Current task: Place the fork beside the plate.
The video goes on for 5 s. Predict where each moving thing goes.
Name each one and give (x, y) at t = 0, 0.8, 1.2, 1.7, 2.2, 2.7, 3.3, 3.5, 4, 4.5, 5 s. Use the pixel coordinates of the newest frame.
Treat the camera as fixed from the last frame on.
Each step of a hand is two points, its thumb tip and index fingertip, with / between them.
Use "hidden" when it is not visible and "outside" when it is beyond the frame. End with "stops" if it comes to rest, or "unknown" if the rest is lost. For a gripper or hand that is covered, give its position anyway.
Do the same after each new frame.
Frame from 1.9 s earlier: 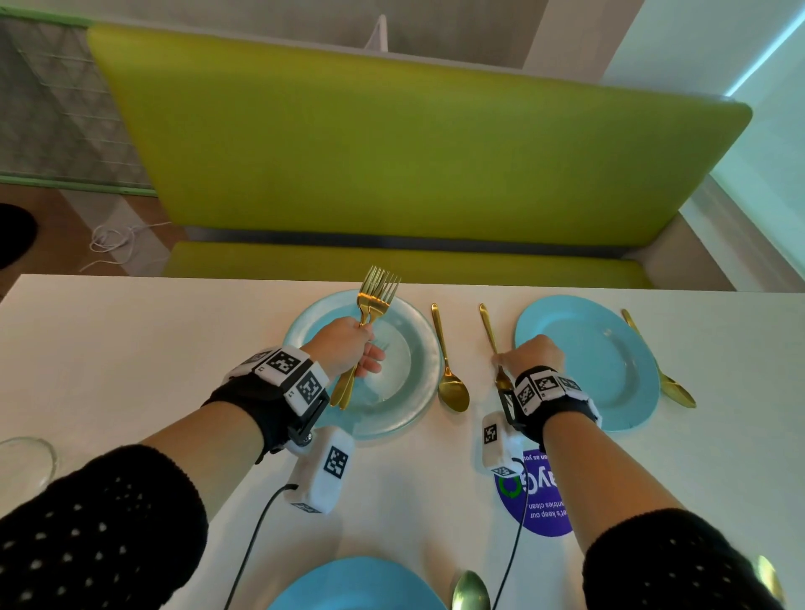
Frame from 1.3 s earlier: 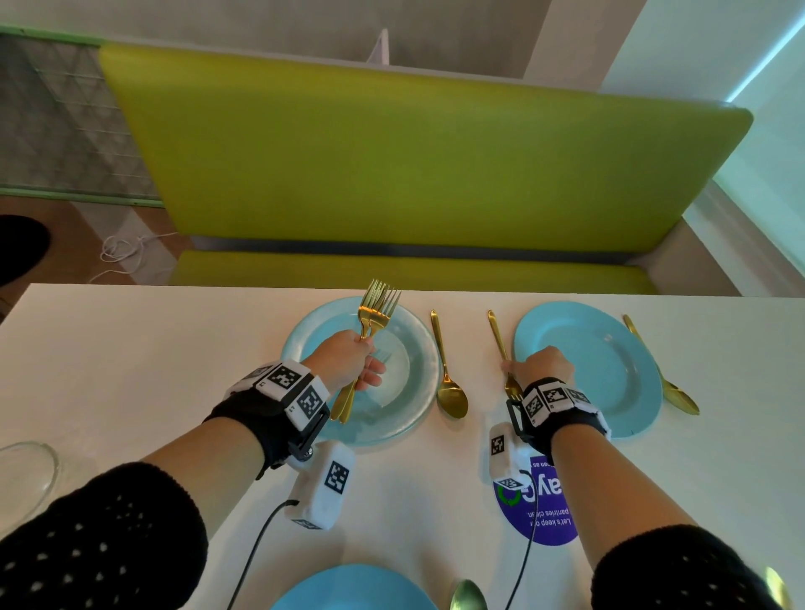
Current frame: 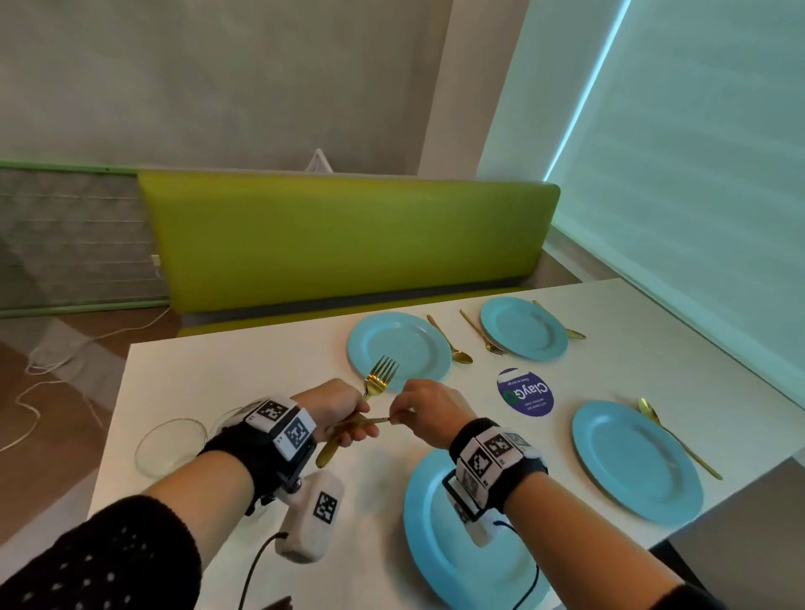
gold fork: (375, 420) (338, 371) (335, 368) (341, 359) stops
gold fork: (357, 407) (271, 337) (277, 336) (279, 334) (285, 335) (281, 336) (326, 344) (382, 380) (503, 450) (588, 478) (576, 474)
gold fork: (357, 407) (275, 346) (279, 347) (281, 344) (286, 345) (281, 347) (327, 351) (377, 374) (480, 445) (502, 426) (508, 421)
left hand: (357, 406)/(366, 415) (277, 340)/(284, 348) (281, 343)/(286, 348) (282, 339)/(288, 344) (288, 340)/(294, 345) (282, 342)/(289, 347) (330, 351)/(332, 349) (383, 385)/(386, 382) (485, 460)/(488, 445) (511, 437)/(506, 422) (515, 431)/(513, 417)
right hand: (392, 410)/(387, 411) (344, 358)/(348, 365) (335, 370)/(347, 376) (337, 364)/(355, 366) (343, 362)/(356, 357) (340, 357)/(343, 363) (351, 350)/(354, 371) (387, 371)/(379, 388) (500, 443)/(498, 451) (584, 476)/(579, 482) (582, 469)/(574, 472)

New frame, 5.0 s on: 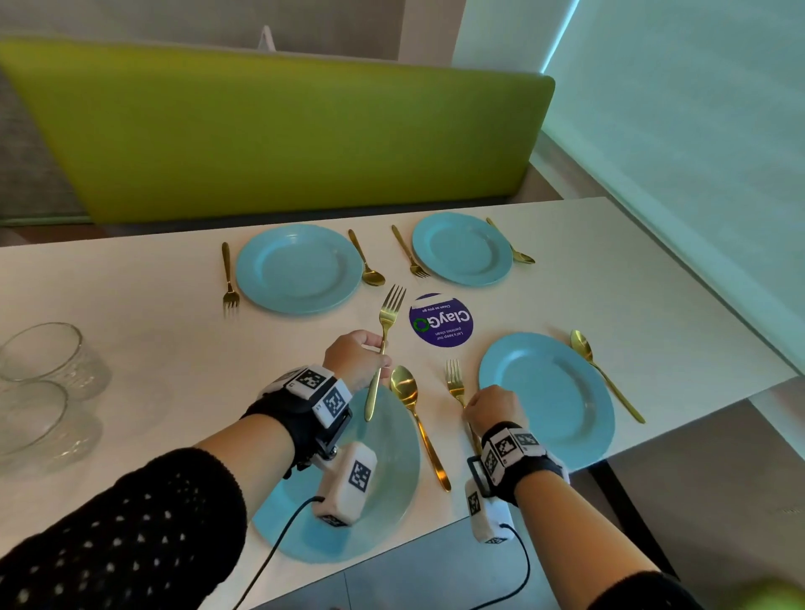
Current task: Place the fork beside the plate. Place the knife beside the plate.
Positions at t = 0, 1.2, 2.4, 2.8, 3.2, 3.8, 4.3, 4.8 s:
gold fork: (465, 410) (472, 402) (460, 426) stops
gold fork: (381, 350) (390, 371) (83, 572) (92, 545) (111, 531) (105, 536) outside outside
gold knife: hidden hidden (54, 582) (54, 582) (54, 582) (54, 582) (54, 582) outside
gold knife: hidden hidden (56, 572) (56, 572) (56, 572) (56, 572) (56, 572) (3, 576)
gold knife: hidden hidden hidden (31, 560) (31, 560) (31, 560) (31, 560) outside
gold knife: hidden hidden hidden (30, 553) (30, 553) (30, 553) (30, 553) outside
left hand: (389, 361)/(389, 346) (389, 370)/(391, 366) (91, 489)/(84, 500) (77, 491)/(71, 501) (67, 493)/(64, 503) (42, 506)/(51, 505) outside outside
right hand: (478, 405)/(474, 407) (462, 392)/(482, 391) (219, 515)/(224, 512) (228, 495)/(244, 492) (236, 488)/(264, 484) (231, 490)/(260, 488) (186, 516)/(199, 532) (144, 541)/(163, 545)

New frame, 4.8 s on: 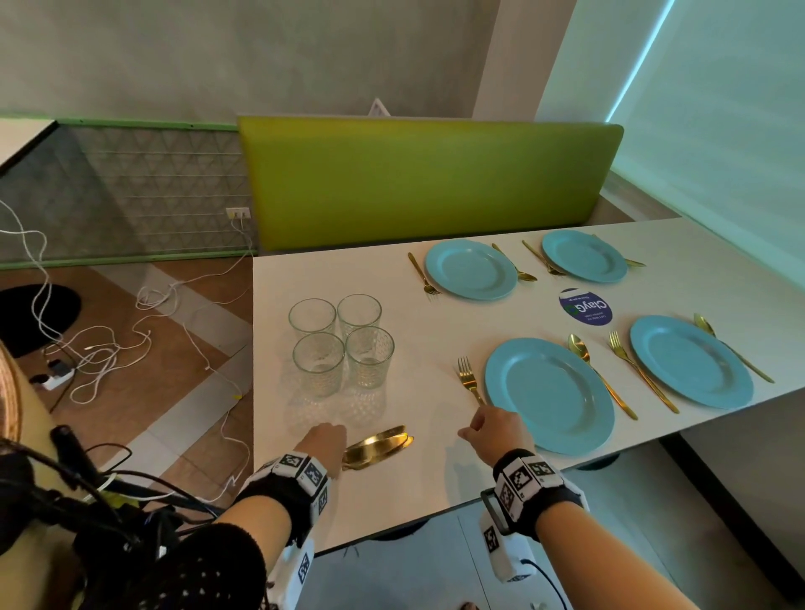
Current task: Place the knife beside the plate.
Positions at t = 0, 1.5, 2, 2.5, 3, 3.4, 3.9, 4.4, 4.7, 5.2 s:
gold knife: (358, 459) (370, 446) (383, 439) (431, 389) (435, 378) (437, 384) (467, 386) (461, 413) stops
gold knife: (357, 454) (367, 442) (379, 434) (422, 390) (426, 381) (427, 390) (408, 373) (414, 378) stops
gold knife: (355, 449) (364, 437) (376, 431) (416, 389) (419, 379) (423, 388) (406, 372) (414, 376) stops
gold knife: (353, 447) (363, 435) (375, 428) (413, 389) (417, 379) (421, 388) (404, 372) (411, 376) stops
left hand: (339, 464)/(337, 436) (342, 446)/(345, 437) (367, 444)/(362, 440) (430, 385)/(425, 388) (428, 376)/(431, 376) (424, 399)/(424, 400) (411, 378)/(418, 379) (418, 381)/(430, 385) stops
right hand: (462, 425)/(472, 429) (436, 438)/(444, 440) (420, 445)/(431, 447) (418, 417)/(413, 422) (419, 410)/(420, 408) (426, 404)/(423, 408) (480, 418)/(469, 422) (475, 427)/(475, 423) (474, 429)/(471, 428) (474, 421)/(473, 423)

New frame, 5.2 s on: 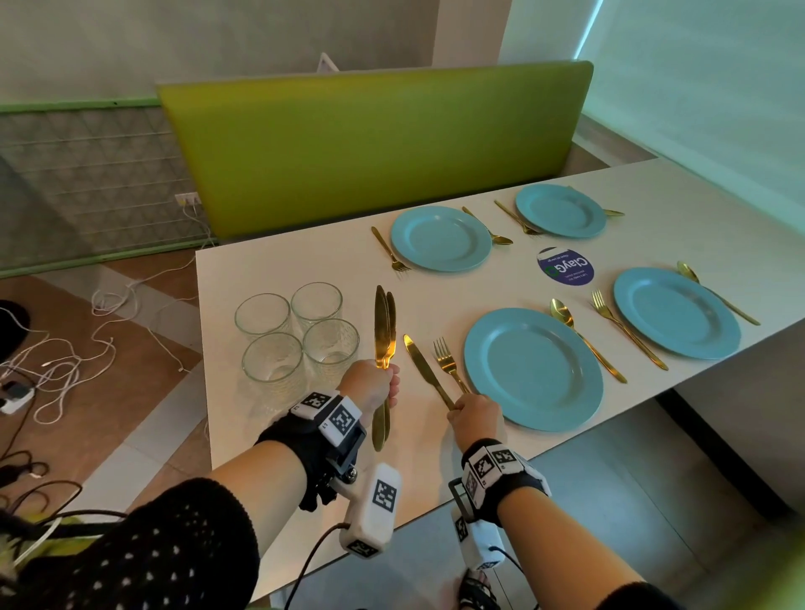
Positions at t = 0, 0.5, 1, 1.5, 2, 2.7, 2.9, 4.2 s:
gold knife: (443, 394) (447, 392) (450, 391) (452, 392) (464, 406) stops
gold knife: (385, 367) (389, 366) (389, 368) (388, 370) (420, 352) (518, 321) (541, 314) (585, 355)
gold knife: (382, 367) (386, 365) (386, 368) (386, 370) (416, 352) (529, 303) (548, 290) (557, 267)
gold knife: (380, 367) (383, 365) (383, 368) (383, 370) (415, 352) (524, 303) (539, 289) (554, 267)
left hand: (388, 371)/(401, 373) (391, 366)/(404, 370) (392, 370)/(404, 373) (391, 373)/(405, 377) (425, 351)/(434, 355) (533, 311)/(540, 311) (549, 299)/(553, 296) (559, 265)/(568, 269)
right hand: (456, 408)/(455, 409) (458, 407)/(458, 408) (463, 404)/(463, 408) (464, 405)/(468, 406) (494, 370)/(498, 368) (537, 306)/(528, 316) (561, 291)/(559, 296) (623, 337)/(619, 342)

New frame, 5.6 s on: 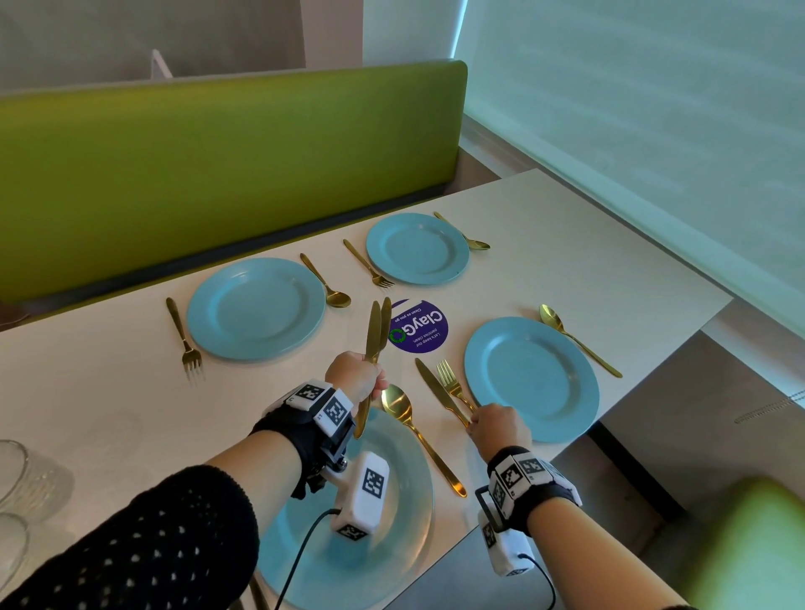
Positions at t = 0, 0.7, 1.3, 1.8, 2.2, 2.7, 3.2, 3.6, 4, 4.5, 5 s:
gold knife: (459, 414) (453, 391) stops
gold knife: (374, 366) (337, 374) (304, 406) (302, 354) (366, 264) (355, 268) (356, 267) (357, 267) (357, 267) (346, 256) (363, 276)
gold knife: (369, 366) (331, 377) (249, 407) (248, 311) (192, 295) (182, 296) (190, 297) (194, 298) (195, 301) (198, 311) (240, 350)
left hand: (379, 364)/(385, 369) (345, 371)/(344, 372) (268, 398)/(267, 411) (255, 318)/(262, 321) (199, 287)/(207, 292) (190, 290)/(193, 288) (197, 290)/(200, 290) (202, 292)/(205, 290) (204, 293)/(206, 293) (206, 305)/(211, 306) (239, 367)/(236, 348)
right hand: (477, 420)/(473, 424) (369, 405)/(369, 396) (284, 469)/(272, 459) (300, 348)/(300, 345) (361, 259)/(373, 264) (357, 264)/(364, 270) (358, 265)/(362, 271) (364, 261)/(368, 268) (362, 260)/(367, 267) (351, 256)/(352, 261) (243, 346)/(231, 346)

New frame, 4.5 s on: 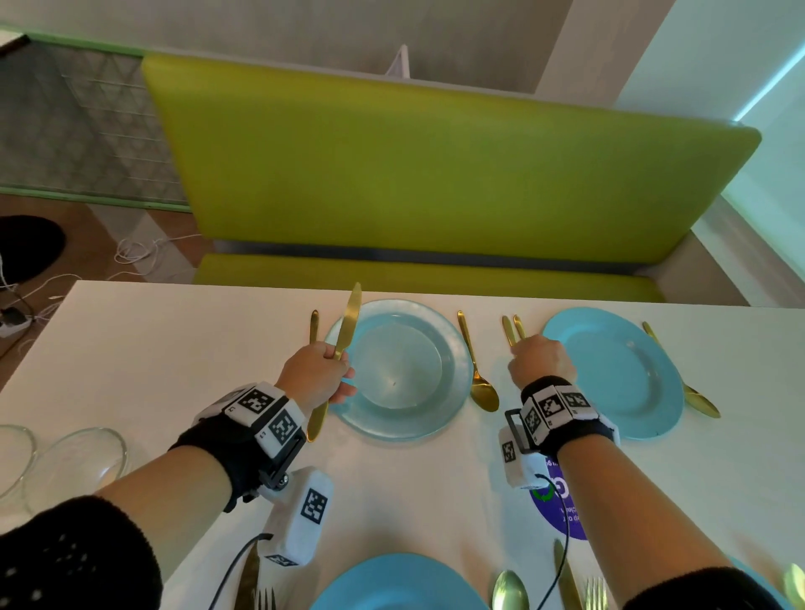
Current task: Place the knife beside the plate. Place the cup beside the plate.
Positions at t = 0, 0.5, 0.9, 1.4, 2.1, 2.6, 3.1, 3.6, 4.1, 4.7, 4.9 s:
gold knife: (513, 343) (524, 378) stops
gold knife: (336, 360) (364, 456) (133, 557) (194, 452) (292, 360) (295, 351) (300, 350) (298, 352) (272, 385) stops
left hand: (345, 354)/(350, 358) (349, 477)/(355, 446) (93, 609)/(168, 471) (4, 417)/(35, 369) (76, 312)/(78, 305) (89, 308)/(90, 302) (82, 309)/(81, 303) (73, 314)/(73, 308) outside outside outside
right hand: (524, 354)/(520, 357) (366, 460)/(351, 441) (119, 564)/(132, 546) (184, 450)/(200, 441) (295, 366)/(299, 376) (302, 355)/(307, 361) (309, 353)/(312, 361) (308, 355)/(310, 362) (234, 424)/(265, 425) outside/(140, 534) outside/(130, 518)

